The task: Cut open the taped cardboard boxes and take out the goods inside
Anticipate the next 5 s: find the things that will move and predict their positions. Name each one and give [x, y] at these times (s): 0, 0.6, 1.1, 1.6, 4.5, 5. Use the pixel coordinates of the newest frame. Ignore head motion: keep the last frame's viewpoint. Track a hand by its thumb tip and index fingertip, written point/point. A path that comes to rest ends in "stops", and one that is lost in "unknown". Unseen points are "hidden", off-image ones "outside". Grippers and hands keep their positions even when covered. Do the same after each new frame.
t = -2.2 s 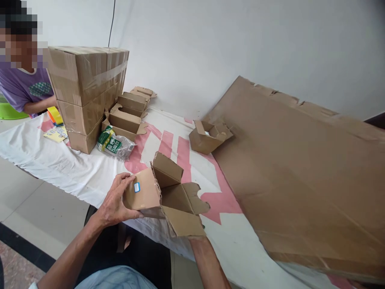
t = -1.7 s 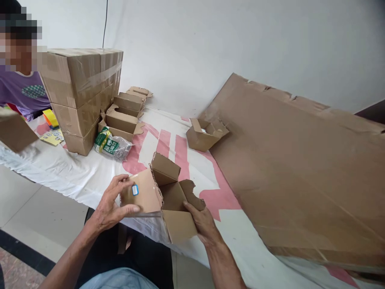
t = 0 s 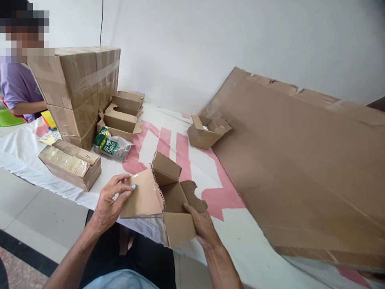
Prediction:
small cardboard box with notched flaps: [164, 201] [164, 201] [156, 192] [156, 192] [149, 194] [144, 191]
small blue and white sticker: [134, 187] [117, 184] [111, 190] [138, 205] hidden hidden
left hand: [130, 190]/[135, 191] [114, 181]/[116, 186] [108, 186]/[109, 189] [130, 206]/[139, 210] unknown
right hand: [180, 201]/[185, 199] [185, 201]/[186, 199] [185, 186]/[193, 175] [142, 200]/[132, 214] [182, 188]/[179, 190] [184, 191]/[180, 184]

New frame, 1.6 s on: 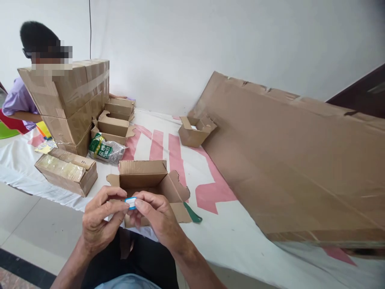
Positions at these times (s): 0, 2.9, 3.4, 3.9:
small cardboard box with notched flaps: [150, 186] [144, 195] [140, 192] [159, 205]
right hand: [133, 198]/[127, 213] [174, 186]/[173, 189] [177, 189]/[173, 183] [195, 206]/[188, 196]

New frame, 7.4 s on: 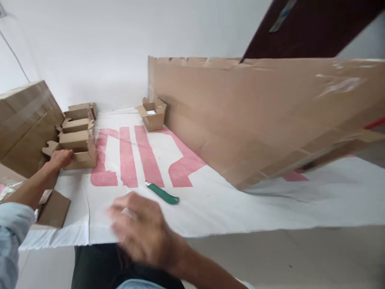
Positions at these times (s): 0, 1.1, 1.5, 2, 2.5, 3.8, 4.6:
small cardboard box with notched flaps: [76, 151] [69, 158] stops
small cardboard box with yellowish tape: [47, 209] [35, 219] [88, 200] [91, 199] [103, 202] [106, 207] [109, 203]
green utility knife: [162, 193] [160, 197] [159, 195] [156, 192] [129, 187] [84, 200] [105, 185]
left hand: [74, 160]/[71, 157] [9, 213]/[6, 213] [61, 210]/[61, 203] [65, 204]/[67, 206] [78, 213]/[79, 204] [83, 213]/[88, 201] [81, 211]/[85, 198]

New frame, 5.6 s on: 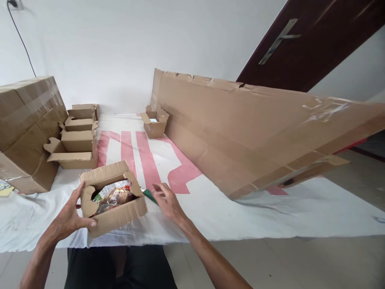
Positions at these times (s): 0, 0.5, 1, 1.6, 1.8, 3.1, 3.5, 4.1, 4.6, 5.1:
small cardboard box with yellowish tape: [112, 201] [112, 208] [111, 206] [108, 205] [108, 205] [99, 228] stops
red rice cracker packet: [113, 196] [111, 201] [108, 202] [104, 203] [104, 203] [98, 179] [94, 172] [89, 164] [91, 163] [89, 145]
left hand: [96, 217]/[85, 179] [92, 211]/[85, 182] [74, 199]/[70, 183] [94, 219]/[84, 192] [95, 220]/[85, 193] [83, 191]/[77, 174] unknown
right hand: [151, 190]/[150, 187] [133, 195]/[132, 182] [143, 196]/[149, 181] [123, 202]/[122, 199] [121, 202]/[122, 200] [118, 162]/[122, 168] unknown

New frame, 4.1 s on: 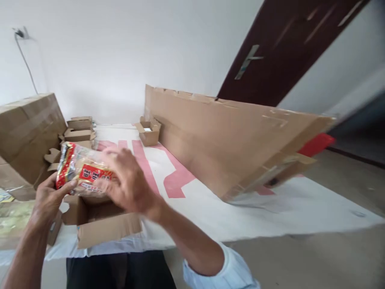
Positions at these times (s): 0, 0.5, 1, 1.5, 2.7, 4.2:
red rice cracker packet: [89, 172] [90, 171] [89, 154] [94, 163] [90, 162] [76, 190]
left hand: [78, 182]/[72, 175] [71, 156]/[66, 148] [85, 163]/[82, 158] [88, 170]/[88, 165] [74, 167]/[57, 145] [88, 171]/[87, 169]

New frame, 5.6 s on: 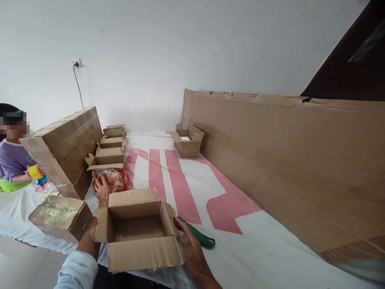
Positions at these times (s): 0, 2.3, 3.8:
red rice cracker packet: [111, 180] [110, 167] [110, 167]
left hand: [113, 187]/[101, 176] [108, 220]/[104, 217] [110, 216]/[108, 220]
right hand: [178, 230]/[171, 219] [179, 227]/[164, 221] [180, 232]/[167, 229]

